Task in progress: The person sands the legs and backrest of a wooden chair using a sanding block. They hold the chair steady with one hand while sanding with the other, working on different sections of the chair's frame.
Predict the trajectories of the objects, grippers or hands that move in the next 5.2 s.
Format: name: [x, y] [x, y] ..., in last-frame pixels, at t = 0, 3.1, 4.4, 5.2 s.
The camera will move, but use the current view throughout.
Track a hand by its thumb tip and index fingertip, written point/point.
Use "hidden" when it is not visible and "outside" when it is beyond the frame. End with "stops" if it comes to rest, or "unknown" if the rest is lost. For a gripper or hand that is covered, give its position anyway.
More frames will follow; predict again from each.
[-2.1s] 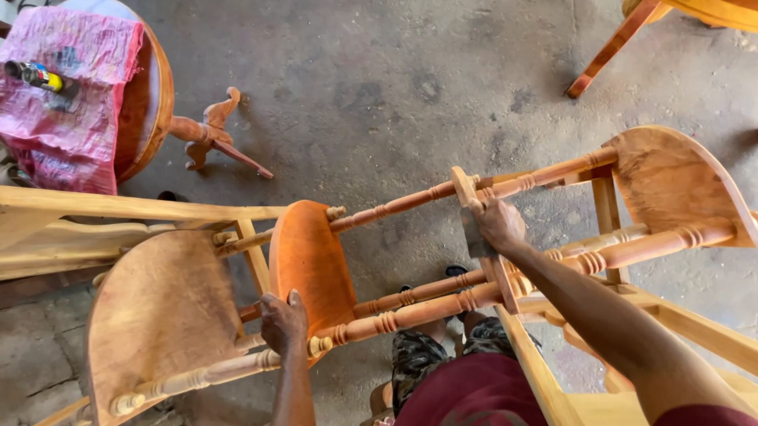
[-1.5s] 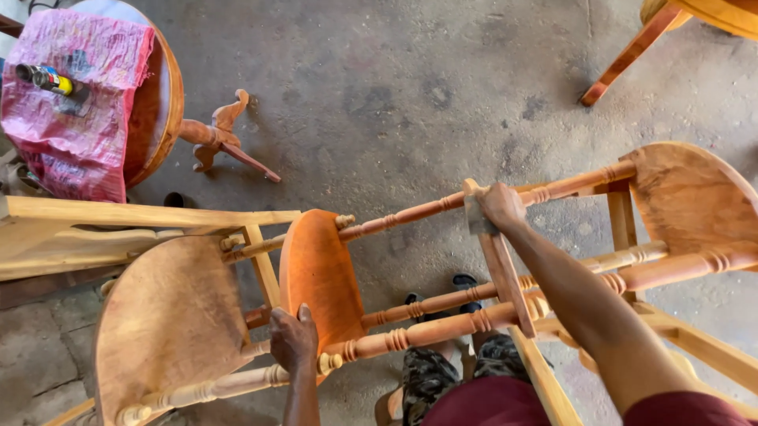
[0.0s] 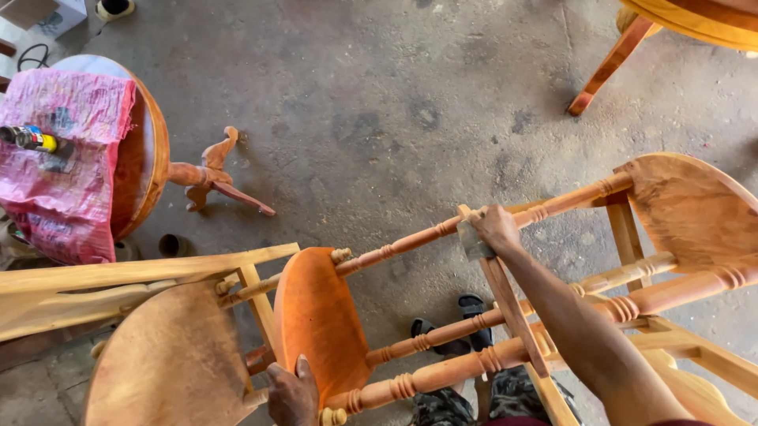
dark grey sanding block: [474, 239] [479, 212] [490, 249] [492, 253]
right hand: [471, 214]/[478, 216] [483, 209]/[480, 209] [481, 226]/[494, 223] [482, 231]/[500, 219]

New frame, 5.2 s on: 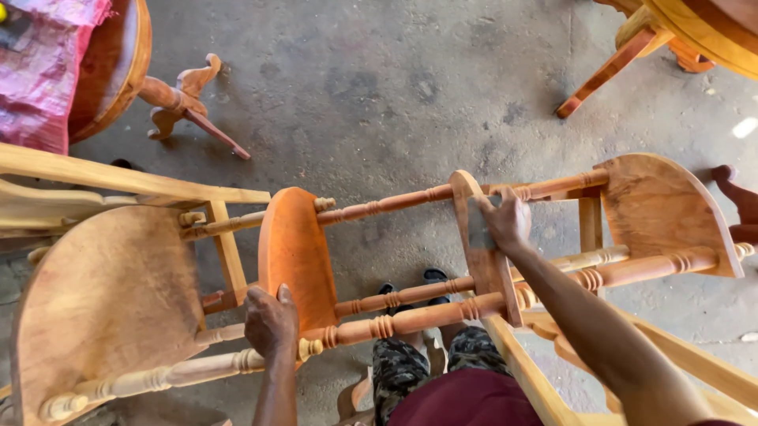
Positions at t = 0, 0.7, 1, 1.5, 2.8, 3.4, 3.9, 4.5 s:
dark grey sanding block: [481, 222] [494, 261] [487, 235] [482, 219] [493, 260] [492, 258] [487, 243] [486, 236]
right hand: [477, 199]/[495, 192] [492, 234]/[500, 234] [489, 211]/[497, 215] [486, 194]/[492, 200] [495, 230]/[503, 229] [495, 231]/[499, 228] [496, 219]/[506, 222] [493, 210]/[502, 216]

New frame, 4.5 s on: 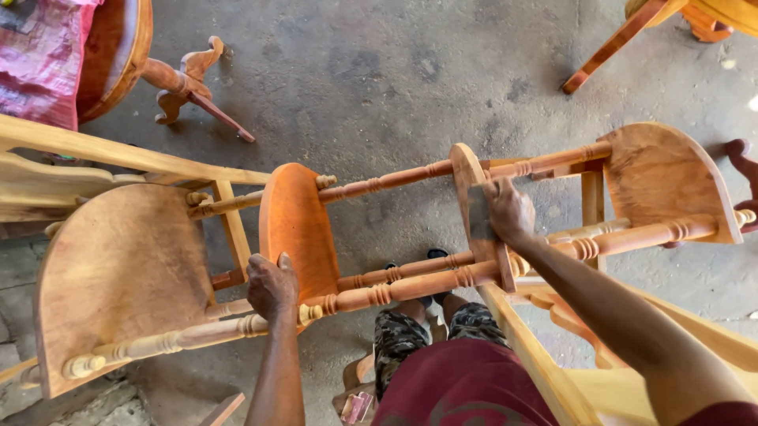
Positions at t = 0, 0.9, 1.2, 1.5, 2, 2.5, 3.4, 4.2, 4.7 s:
dark grey sanding block: [481, 212] [497, 232] [497, 219] [482, 215] [479, 209] [484, 227] [478, 198] [488, 214] [486, 214]
right hand: [488, 185]/[497, 193] [501, 204]/[504, 211] [499, 194]/[503, 201] [489, 186]/[496, 193] [484, 179]/[493, 183] [492, 197]/[500, 202] [475, 176]/[491, 173] [477, 193]/[497, 189] [478, 189]/[501, 190]

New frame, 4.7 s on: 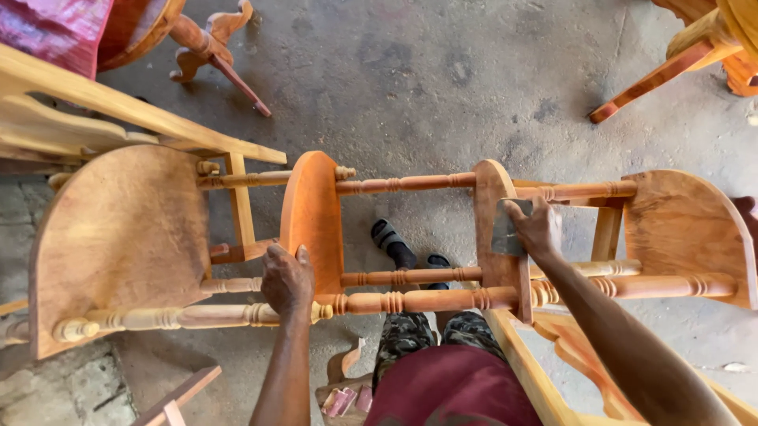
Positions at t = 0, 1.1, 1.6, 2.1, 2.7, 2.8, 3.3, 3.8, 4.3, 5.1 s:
dark grey sanding block: [508, 227] [509, 236] [499, 194] [488, 179] [495, 183] [503, 194] [502, 186] [492, 175] [494, 178] [503, 191]
right hand: [505, 201]/[528, 206] [511, 210]/[532, 207] [500, 174]/[518, 181] [493, 165]/[510, 168] [502, 163]/[513, 170] [507, 170]/[519, 180] [508, 164]/[514, 174] [492, 158]/[500, 161] [495, 165]/[507, 172] [501, 170]/[510, 179]

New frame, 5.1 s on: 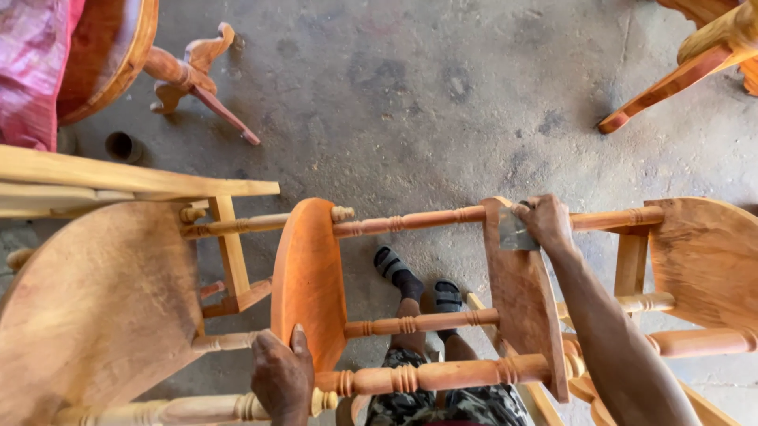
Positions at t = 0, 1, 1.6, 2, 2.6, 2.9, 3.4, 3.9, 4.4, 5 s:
dark grey sanding block: [515, 230] [509, 214] [506, 212] [504, 205] [498, 205] [509, 213] [502, 225] [528, 291] [527, 332] [559, 358]
left hand: [300, 329]/[274, 343] [302, 334]/[274, 343] [299, 335]/[274, 348] [298, 336]/[274, 350] [297, 337]/[272, 352] [299, 339]/[274, 352] [294, 330]/[267, 342] [301, 315]/[273, 324] [305, 316]/[275, 317] [580, 359]/[562, 322]
right hand: [512, 207]/[523, 215] [507, 197]/[520, 204] [509, 200]/[508, 200] [510, 196]/[502, 196] [496, 195]/[500, 195] [508, 200]/[505, 201] [510, 211]/[508, 213] [548, 266]/[551, 270] [547, 312]/[559, 312] [573, 330]/[571, 326]

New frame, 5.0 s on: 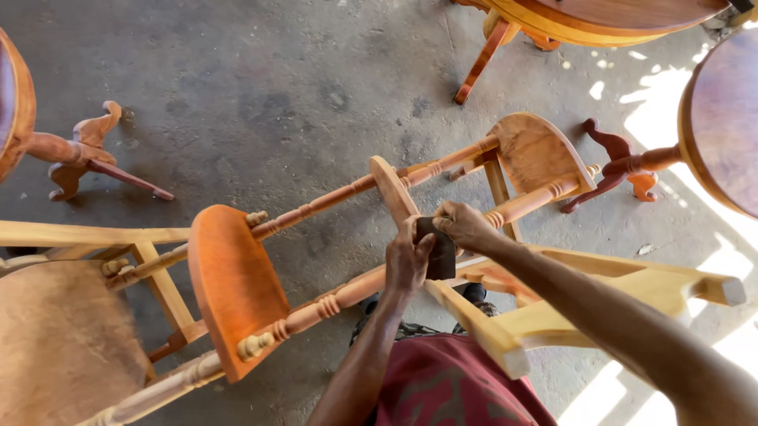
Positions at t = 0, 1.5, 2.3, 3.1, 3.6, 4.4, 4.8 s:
dark grey sanding block: [436, 248] [576, 178] [541, 163] [545, 172] [553, 175] [545, 165] [545, 160]
left hand: [437, 234]/[420, 215] [613, 261]/[589, 263] [601, 256]/[584, 260] [601, 267]/[586, 272] [568, 293]/[548, 297] [602, 268]/[585, 275] [604, 264]/[587, 271]
right hand: [434, 221]/[437, 222] [571, 159]/[569, 157] [539, 139]/[544, 142] [540, 150]/[544, 149] [552, 152]/[555, 152] [546, 142]/[550, 143] [540, 140]/[543, 140]

